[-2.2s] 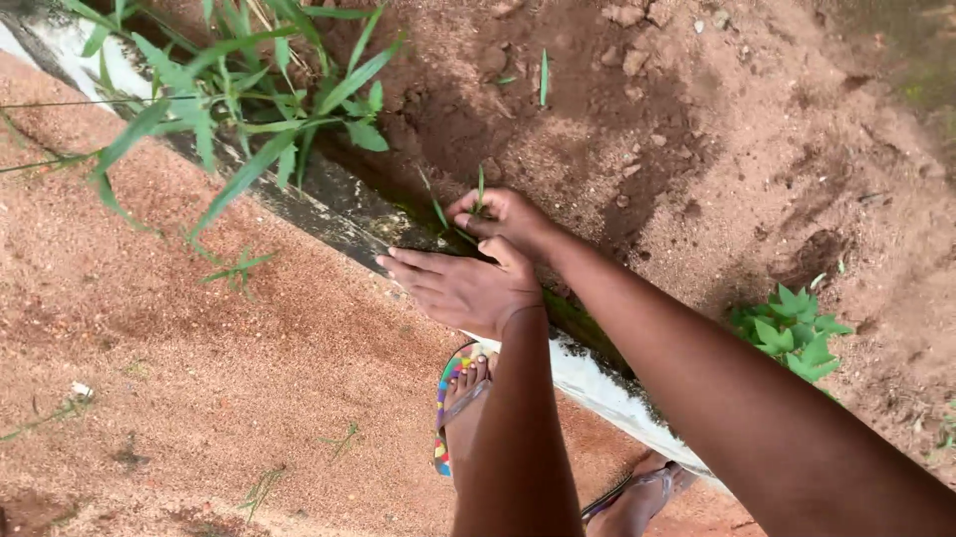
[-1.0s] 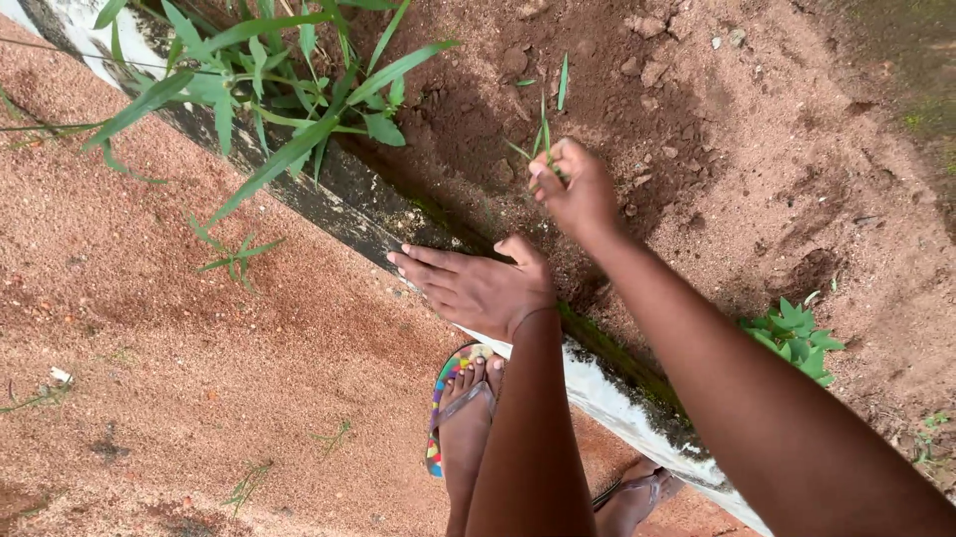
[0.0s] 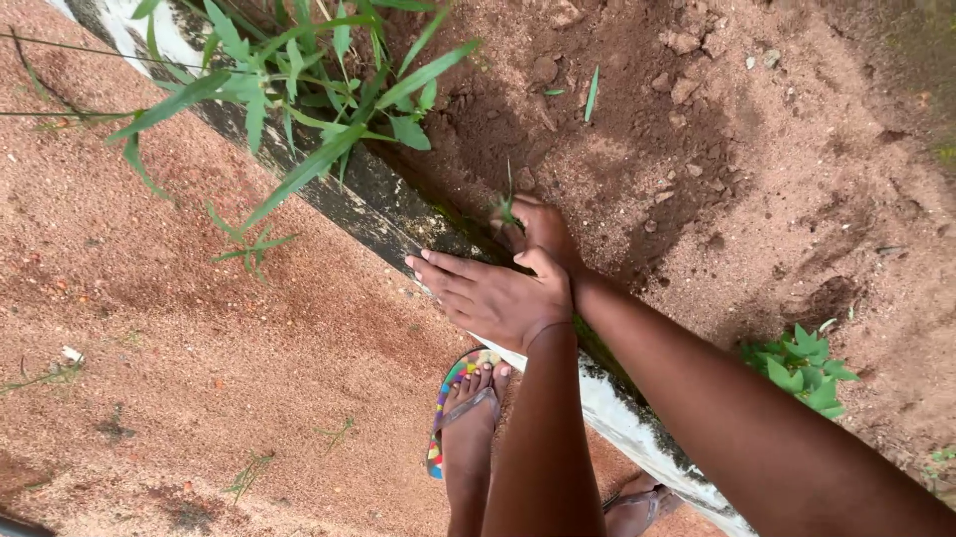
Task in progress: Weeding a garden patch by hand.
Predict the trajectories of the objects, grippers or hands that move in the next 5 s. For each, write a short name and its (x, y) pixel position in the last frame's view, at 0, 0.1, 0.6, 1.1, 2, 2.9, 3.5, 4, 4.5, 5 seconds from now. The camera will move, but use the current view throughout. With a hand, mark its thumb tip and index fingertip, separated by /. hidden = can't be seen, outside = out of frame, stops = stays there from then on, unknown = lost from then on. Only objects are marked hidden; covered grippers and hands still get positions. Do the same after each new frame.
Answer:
bunch of green grass and weeds: (508, 213) (521, 193) (479, 200) (477, 188) (494, 179) (653, 331) (618, 339) (609, 339) (601, 339) (646, 361)
left hand: (521, 252)/(418, 256) (521, 253)/(418, 254) (530, 248)/(419, 252) (524, 253)/(421, 254) (519, 254)/(417, 255) (506, 238)/(414, 253) (490, 225)/(398, 257) (500, 232)/(413, 260) stops
right hand: (500, 225)/(494, 219) (503, 201)/(495, 197) (480, 213)/(479, 201) (468, 209)/(465, 198) (472, 196)/(482, 188) (644, 337)/(628, 331) (623, 333)/(610, 341) (611, 326)/(608, 309) (608, 336)/(594, 324) (647, 359)/(633, 356)

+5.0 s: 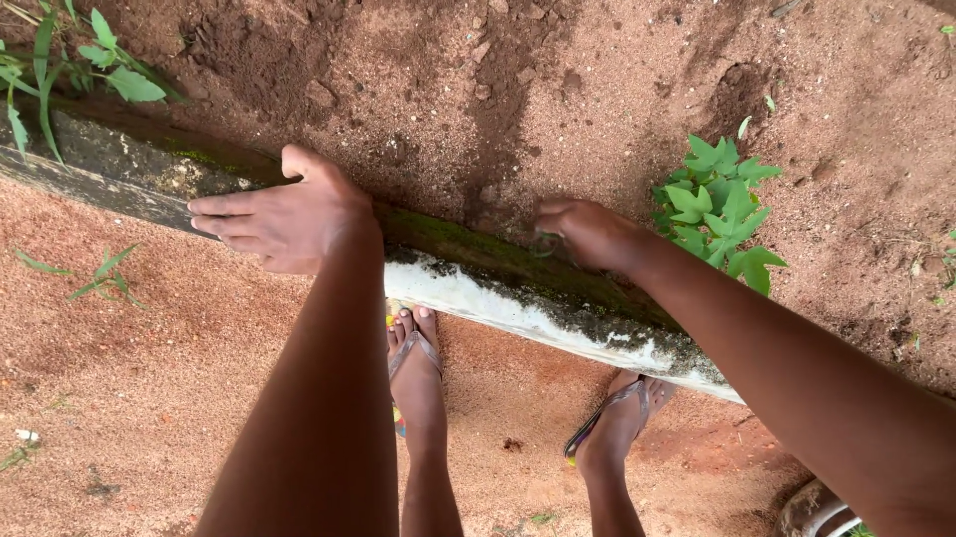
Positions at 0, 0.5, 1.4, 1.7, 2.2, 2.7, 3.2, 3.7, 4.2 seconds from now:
bunch of green grass and weeds: (550, 239) (542, 246) (512, 248) (507, 248) (530, 252) (523, 249) (519, 246) (571, 191) (719, 187)
left hand: (279, 149)/(188, 206) (280, 154)/(189, 209) (279, 157)/(186, 212) (280, 151)/(188, 213) (279, 156)/(187, 214) (279, 158)/(189, 211) (288, 157)/(190, 212) (298, 157)/(198, 214) (277, 171)/(183, 238)
right hand: (551, 236)/(533, 238) (550, 241)/(529, 246) (516, 241)/(497, 235) (508, 240)/(493, 233) (526, 231)/(527, 236) (520, 237)/(514, 237) (512, 233)/(504, 229) (543, 193)/(544, 189) (678, 179)/(679, 172)

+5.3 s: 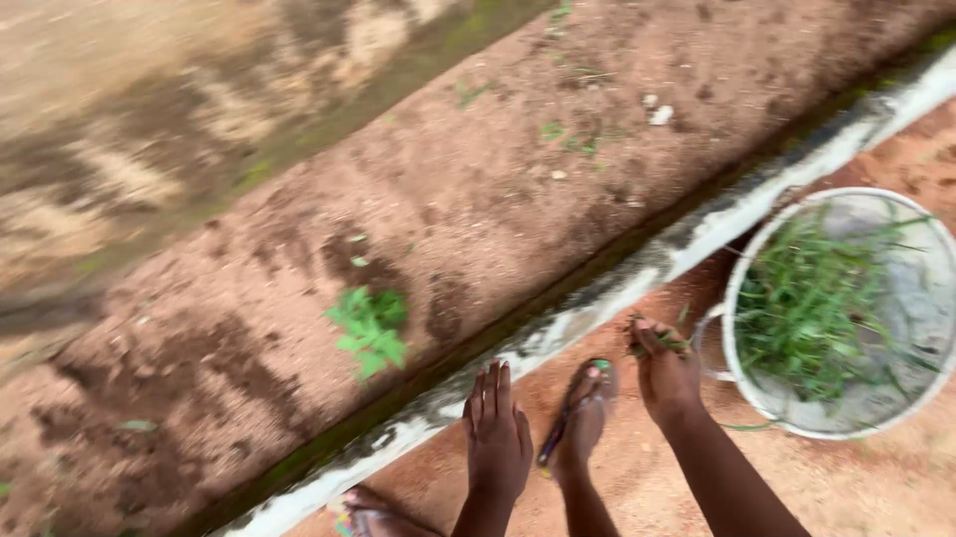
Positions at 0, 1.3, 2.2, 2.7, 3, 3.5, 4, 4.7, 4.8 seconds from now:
left hand: (520, 409)/(501, 367) (522, 339)/(481, 319) (419, 257)/(401, 236) (448, 268)/(445, 274) (497, 303)/(485, 318) (487, 323)/(482, 325) (456, 290)/(457, 293) (470, 301)/(466, 314) (466, 305)/(468, 316)
right hand: (639, 332)/(640, 330) (575, 247)/(585, 235) (538, 250)/(553, 258) (539, 252)/(554, 266) stops

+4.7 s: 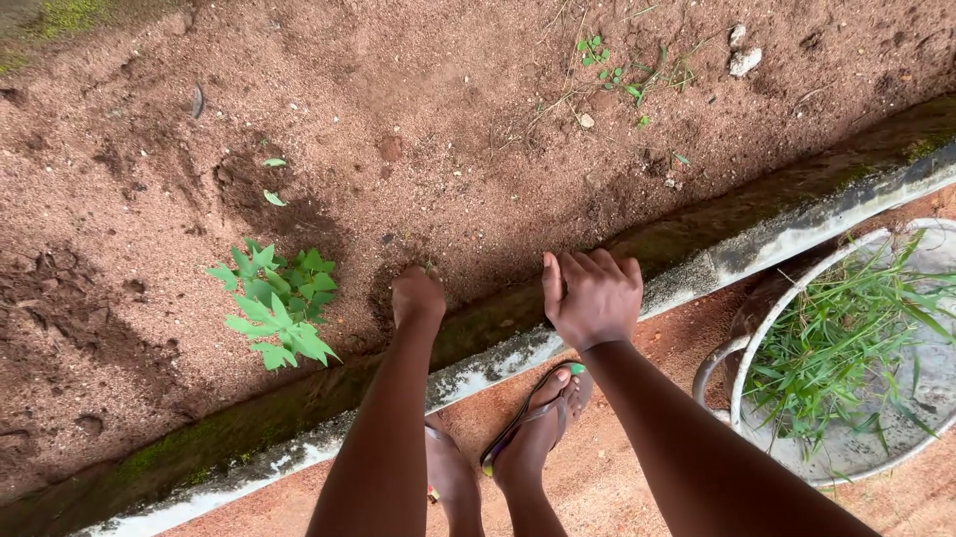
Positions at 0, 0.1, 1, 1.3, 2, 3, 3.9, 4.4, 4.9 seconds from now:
small round-leaved weed: (592, 49) (592, 49) (592, 49) (592, 49) (592, 49) (592, 49) outside outside outside
left hand: (434, 269)/(426, 283) (427, 274)/(428, 286) (496, 224)/(486, 220) (620, 202)/(604, 215) (693, 305)/(687, 295) (577, 12)/(549, 24) outside (577, 5)/outside (570, 13)/outside
right hand: (552, 254)/(564, 278) (550, 254)/(563, 275) (569, 233)/(578, 242) (702, 148)/(711, 148) (761, 136)/(773, 145) (785, 89)/(784, 82) (782, 92)/(780, 103) (778, 94)/(775, 105) (776, 93)/(775, 109)

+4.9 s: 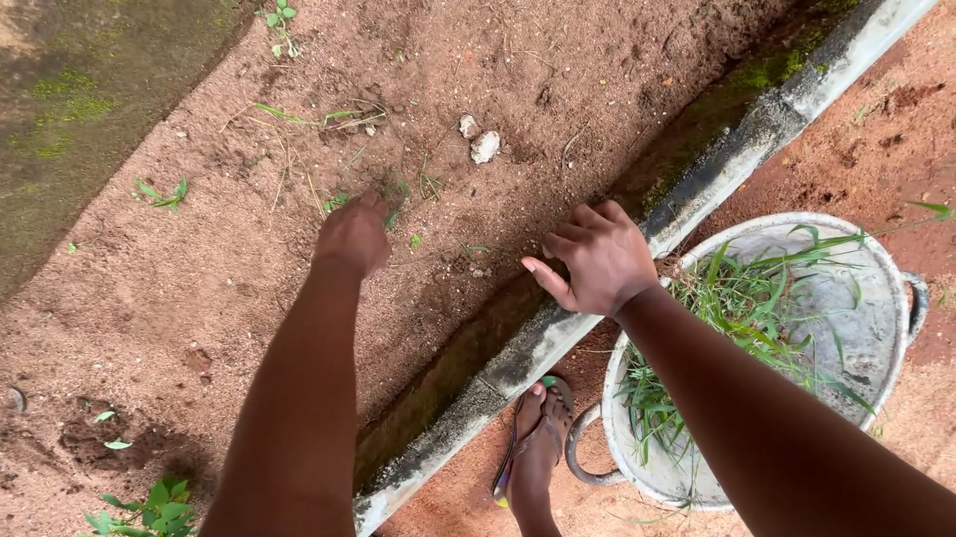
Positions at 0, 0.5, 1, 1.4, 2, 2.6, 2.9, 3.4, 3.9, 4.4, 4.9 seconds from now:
small round-leaved weed: (336, 203) (394, 228) (403, 233) (414, 366) hidden hidden hidden hidden hidden hidden hidden
small grass sprig: (427, 182) (427, 182) (427, 182) (427, 182) (427, 182) (393, 163) (387, 175) (407, 167) (416, 155) (420, 254) hidden
left hand: (358, 235)/(376, 206) (375, 252)/(392, 231) (393, 252)/(402, 240) (401, 316)/(405, 315) (444, 249)/(439, 250) (419, 183)/(400, 193) (409, 197)/(400, 201) (421, 181)/(387, 178) (412, 189)/(399, 177) (449, 281)/(434, 270) (372, 111)/(373, 112)

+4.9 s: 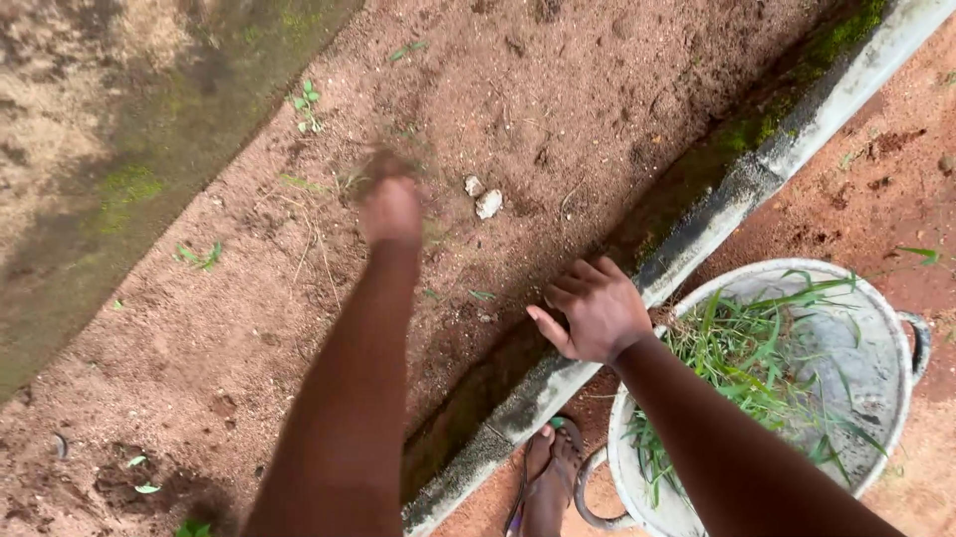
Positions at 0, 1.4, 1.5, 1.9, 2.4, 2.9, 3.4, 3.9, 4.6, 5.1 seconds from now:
thin dry grass stems: (353, 183) (658, 460) (692, 481) hidden hidden hidden hidden hidden hidden hidden
small green grass tuft: (200, 258) (200, 258) (200, 258) (200, 258) (200, 258) (285, 302) (382, 353) (493, 411) hidden hidden
left hand: (395, 178)/(395, 179) (663, 513)/(660, 511) outside (677, 501)/(661, 513) (284, 253)/(279, 216) (255, 271)/(241, 261) (314, 333)/(323, 333) (531, 415)/(537, 413) (628, 437)/(627, 417) (536, 370)/(501, 351)
right hand: (532, 310)/(555, 296) (564, 323)/(579, 300) (569, 321)/(584, 302) (567, 326)/(584, 311) (562, 322)/(579, 311) (568, 321)/(588, 314) (571, 322)/(589, 307) (567, 319)/(589, 310) (580, 321)/(605, 313) (575, 320)/(598, 310)

